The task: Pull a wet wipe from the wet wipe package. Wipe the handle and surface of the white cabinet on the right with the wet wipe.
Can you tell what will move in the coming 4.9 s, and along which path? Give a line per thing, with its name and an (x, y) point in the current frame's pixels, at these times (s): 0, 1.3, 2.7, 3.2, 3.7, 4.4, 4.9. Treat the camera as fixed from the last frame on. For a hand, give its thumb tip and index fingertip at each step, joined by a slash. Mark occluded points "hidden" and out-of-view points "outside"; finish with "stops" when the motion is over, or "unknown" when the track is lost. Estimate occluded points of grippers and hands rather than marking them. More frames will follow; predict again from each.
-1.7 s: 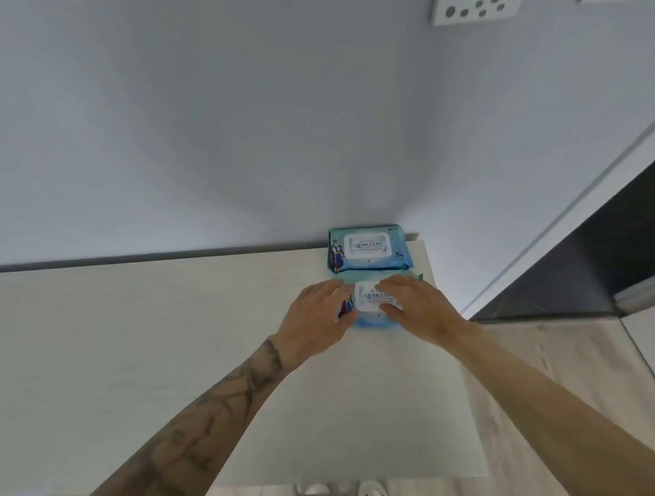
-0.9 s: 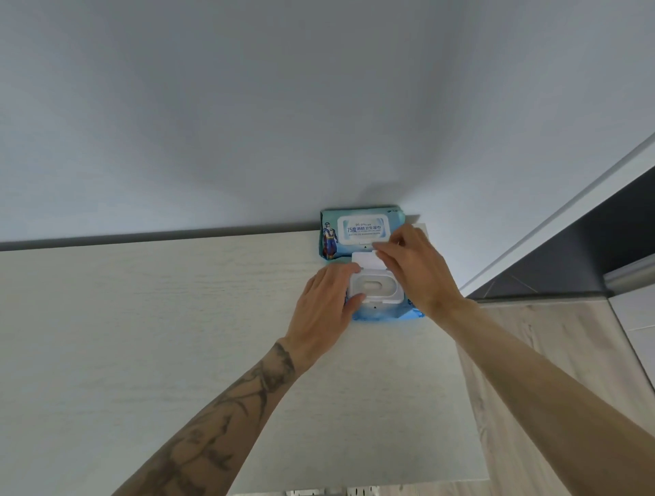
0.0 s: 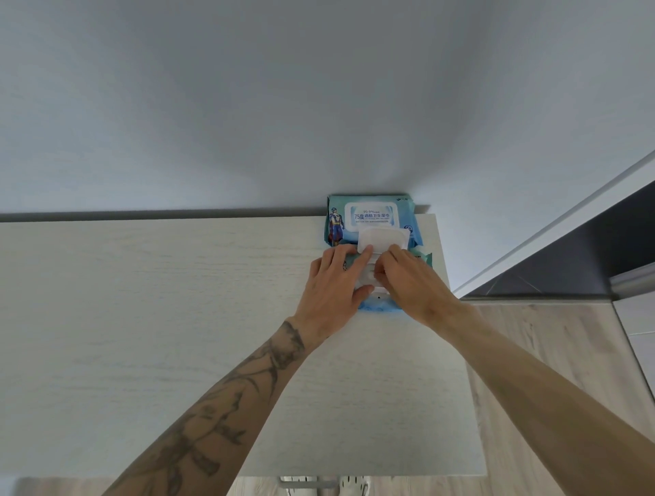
white wet wipe: hidden (394, 257) (423, 332) outside outside outside outside
left hand: (370, 283)/(364, 242) (371, 280)/(359, 233) (335, 328)/(326, 294) outside/(226, 465) (227, 481)/(224, 445) (226, 472)/(223, 446) (226, 468)/(222, 445)
right hand: (379, 275)/(382, 272) (408, 239)/(412, 246) (447, 293)/(443, 303) outside outside (333, 489)/(326, 494) (322, 492)/(323, 492)

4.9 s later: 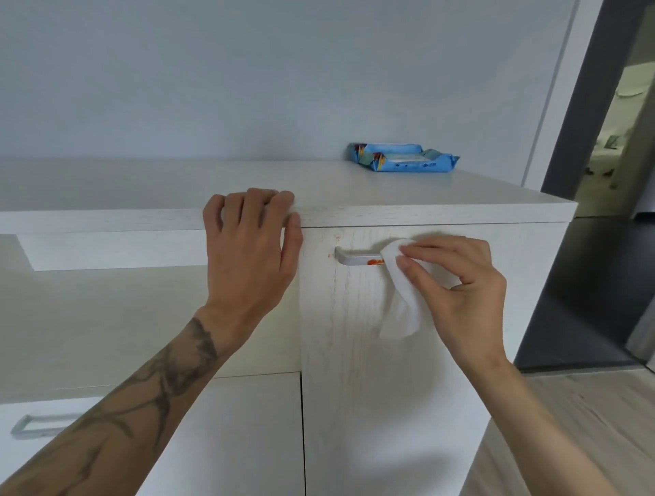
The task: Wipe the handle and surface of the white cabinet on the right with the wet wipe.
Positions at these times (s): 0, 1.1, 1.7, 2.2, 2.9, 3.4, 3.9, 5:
white wet wipe: (403, 287) (381, 281) (396, 284) (377, 271) (374, 269) (350, 265) (347, 274) (351, 269)
right hand: (404, 262)/(405, 250) (377, 258)/(377, 249) (404, 250)/(403, 243) (401, 265)/(405, 253) (395, 262)/(396, 255) (372, 262)/(371, 254) (370, 270)/(368, 256) (379, 263)/(375, 256)

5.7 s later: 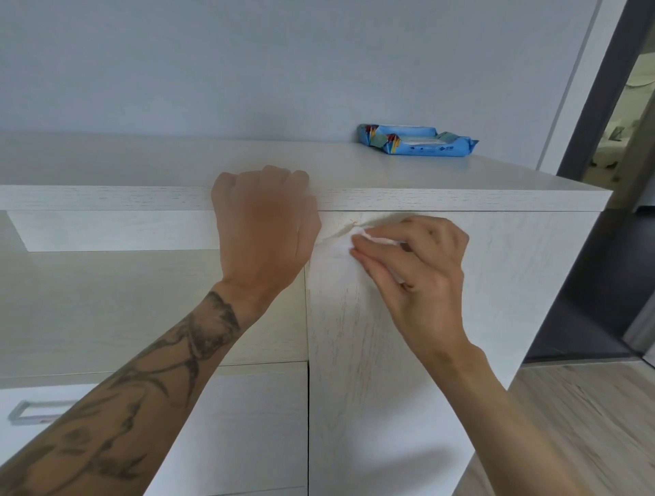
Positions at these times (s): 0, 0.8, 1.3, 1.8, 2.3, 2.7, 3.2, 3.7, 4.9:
white wet wipe: (342, 248) (338, 252) (337, 249) (372, 253) (445, 247) (431, 256) (437, 255) (433, 252) (343, 233)
right hand: (367, 245)/(364, 235) (367, 243)/(364, 239) (364, 240)/(361, 235) (402, 252)/(400, 242) (462, 250)/(462, 238) (443, 255)/(445, 228) (461, 259)/(461, 237) (447, 260)/(454, 236) (355, 247)/(349, 241)

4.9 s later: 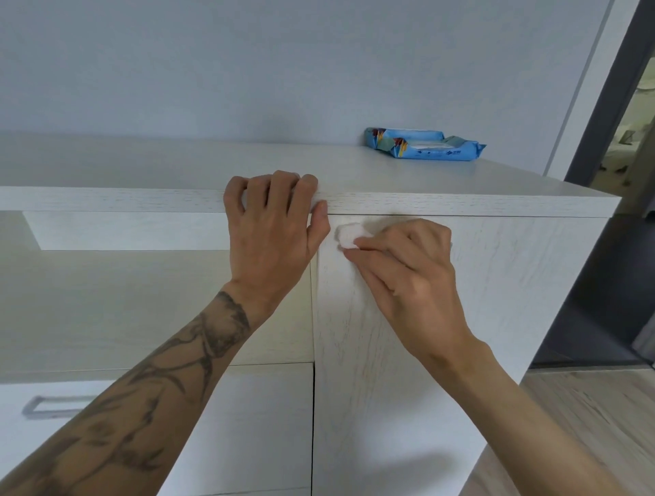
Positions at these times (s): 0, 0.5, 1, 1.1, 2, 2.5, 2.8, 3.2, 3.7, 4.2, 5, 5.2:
white wet wipe: (351, 236) (365, 258) (401, 261) (425, 262) (180, 392) (71, 427) (73, 419) (71, 417) (39, 421) (36, 421) (30, 420) (50, 419)
left hand: (312, 193)/(296, 183) (313, 194)/(296, 185) (312, 193)/(295, 184) (310, 194)/(295, 185) (31, 377)/(33, 341) outside outside outside outside stops
right hand: (363, 250)/(357, 244) (385, 266)/(379, 264) (420, 257)/(419, 247) (442, 267)/(441, 259) (189, 379)/(196, 371) (86, 420)/(82, 411) (89, 413)/(89, 407) (86, 412)/(87, 406) (50, 414)/(56, 409) (48, 411)/(53, 405) (42, 413)/(47, 404) (63, 413)/(65, 405)

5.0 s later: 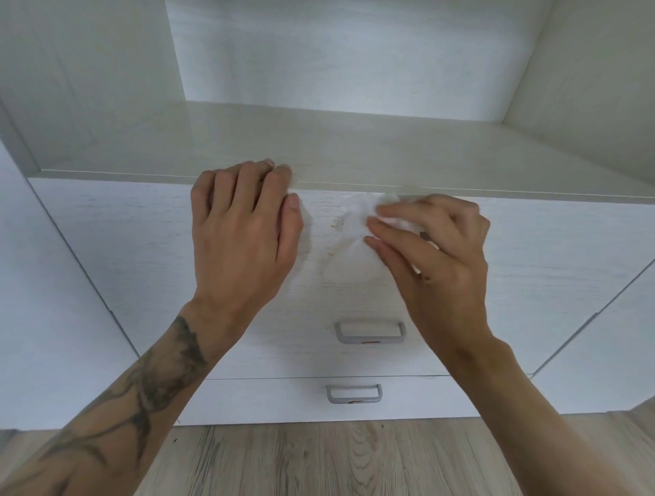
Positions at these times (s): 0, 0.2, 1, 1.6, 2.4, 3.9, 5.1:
white wet wipe: (357, 242) (379, 244) (333, 237) (332, 240) (331, 233) (425, 249) (427, 237)
right hand: (381, 231)/(380, 223) (404, 235)/(405, 225) (365, 215)/(361, 226) (365, 217)/(363, 231) (360, 226)/(356, 219) (451, 249)/(444, 235) (457, 243)/(454, 223)

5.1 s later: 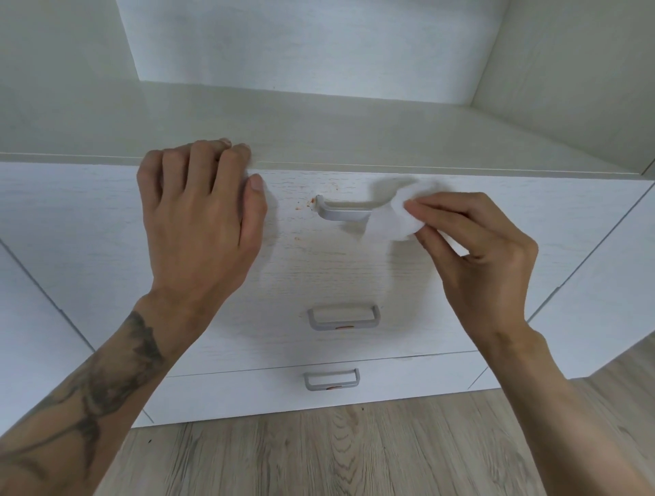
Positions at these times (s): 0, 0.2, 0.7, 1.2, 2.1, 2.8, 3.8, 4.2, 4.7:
white wet wipe: (395, 217) (387, 224) (301, 212) (387, 292) (348, 315) (346, 313) (342, 310) (359, 305) (329, 304)
left hand: (240, 174)/(227, 156) (241, 174)/(228, 157) (241, 174)/(228, 155) (245, 224)/(224, 167) (254, 265)/(229, 220) stops
right hand: (424, 222)/(421, 202) (420, 227)/(415, 208) (332, 216)/(325, 207) (403, 307)/(408, 298) (363, 325)/(361, 317) (361, 323)/(360, 313) (358, 325)/(357, 318) (371, 328)/(366, 318) (335, 329)/(338, 325)

